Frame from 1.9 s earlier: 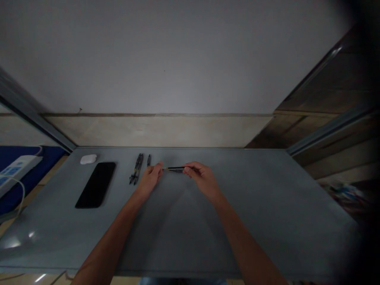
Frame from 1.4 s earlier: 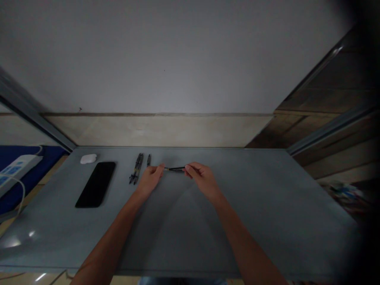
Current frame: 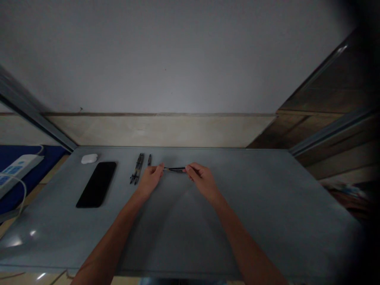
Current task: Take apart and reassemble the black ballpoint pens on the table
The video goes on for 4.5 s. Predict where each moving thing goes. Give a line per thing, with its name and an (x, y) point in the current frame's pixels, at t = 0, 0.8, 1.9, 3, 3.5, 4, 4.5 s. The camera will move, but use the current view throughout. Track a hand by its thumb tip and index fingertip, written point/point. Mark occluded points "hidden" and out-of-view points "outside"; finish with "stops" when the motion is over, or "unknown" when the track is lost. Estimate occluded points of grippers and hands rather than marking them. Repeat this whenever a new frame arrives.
left hand: (164, 163)/(158, 176) (164, 166)/(159, 178) (165, 165)/(157, 177) (170, 169)/(167, 182) (170, 169)/(166, 183) (167, 168)/(164, 182) (167, 171)/(164, 178)
right hand: (186, 166)/(183, 172) (188, 164)/(193, 179) (188, 165)/(190, 180) (186, 167)/(186, 175) (184, 169)/(180, 174) (195, 171)/(193, 170) (193, 164)/(190, 164)

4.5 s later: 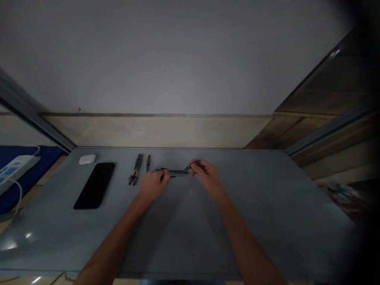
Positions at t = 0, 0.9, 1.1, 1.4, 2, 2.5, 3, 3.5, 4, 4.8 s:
black ballpoint pen: (162, 177) (164, 175) (165, 176) (168, 179) stops
black pen grip section: (189, 167) (180, 174) (177, 176) (178, 180) (179, 181) (179, 178) hidden hidden hidden hidden
left hand: (166, 171)/(163, 178) (169, 170)/(166, 178) (170, 171)/(166, 179) (179, 181)/(172, 180) (179, 182)/(172, 184) (178, 179)/(172, 181) (175, 176)/(172, 180) (177, 179)/(171, 183) (169, 179)/(169, 180) (174, 182)/(171, 184)
right hand: (192, 164)/(189, 164) (177, 175)/(175, 173) (175, 176)/(174, 177) (178, 171)/(185, 189) (179, 170)/(183, 186) (180, 170)/(185, 188) (178, 174)/(180, 178) (178, 174)/(184, 187) (176, 177)/(179, 182) (176, 176)/(185, 187)

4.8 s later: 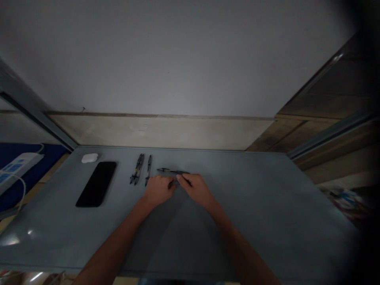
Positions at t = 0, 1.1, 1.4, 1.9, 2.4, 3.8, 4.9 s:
black ballpoint pen: (171, 180) (171, 180) (171, 180) (171, 179) (172, 178) (169, 168) (186, 179)
left hand: (174, 182)/(172, 184) (171, 180)/(169, 182) (172, 180)/(170, 181) (173, 181)/(172, 181) (172, 181)/(172, 178) (165, 162)/(167, 166) (189, 191)/(179, 188)
right hand: (178, 176)/(186, 188) (177, 175)/(183, 187) (176, 177)/(177, 182) (177, 176)/(183, 186) (177, 175)/(185, 186) (183, 171)/(177, 172) (193, 163)/(186, 166)

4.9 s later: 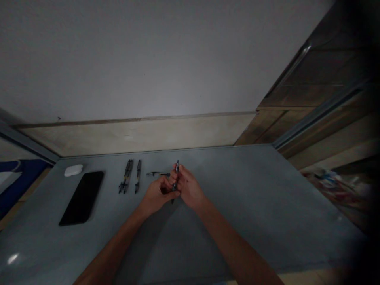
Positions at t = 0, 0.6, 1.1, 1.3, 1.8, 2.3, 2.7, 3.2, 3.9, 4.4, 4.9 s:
black ballpoint pen: (176, 180) (195, 171) (192, 172) stops
left hand: (179, 193)/(170, 190) (175, 186)/(172, 194) stops
right hand: (181, 164)/(174, 167) (212, 155)/(207, 169) (208, 156)/(206, 171) stops

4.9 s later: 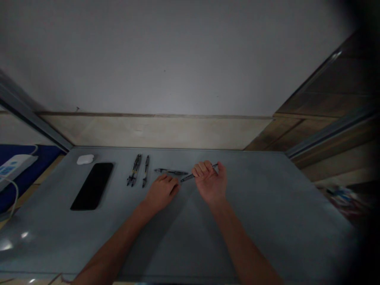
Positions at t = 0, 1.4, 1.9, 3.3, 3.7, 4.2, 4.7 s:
black ballpoint pen: (198, 173) (198, 173) (198, 173) (198, 173) (198, 174) (196, 176) (185, 167)
left hand: (179, 186)/(177, 186) (179, 186)/(177, 186) (179, 186)/(177, 186) (179, 186)/(177, 187) (179, 186)/(177, 186) (186, 189)/(184, 187) (169, 169)/(169, 170)
right hand: (217, 159)/(213, 173) (216, 161)/(213, 173) (216, 162)/(212, 173) (217, 160)/(213, 173) (215, 160)/(213, 173) (216, 156)/(209, 172) (202, 159)/(194, 166)

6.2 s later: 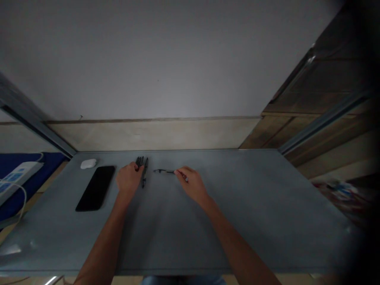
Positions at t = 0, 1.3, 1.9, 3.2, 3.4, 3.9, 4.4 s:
left hand: (143, 166)/(138, 171) (159, 168)/(157, 166) (168, 176)/(167, 177) (162, 168)/(162, 176) (163, 168)/(163, 177) (162, 168)/(162, 179) (171, 178)/(172, 177)
right hand: (176, 172)/(175, 176) (181, 173)/(178, 174) (176, 178)/(172, 176) (179, 170)/(180, 179) (180, 170)/(181, 176) (180, 169)/(179, 170) (180, 172)/(176, 169)

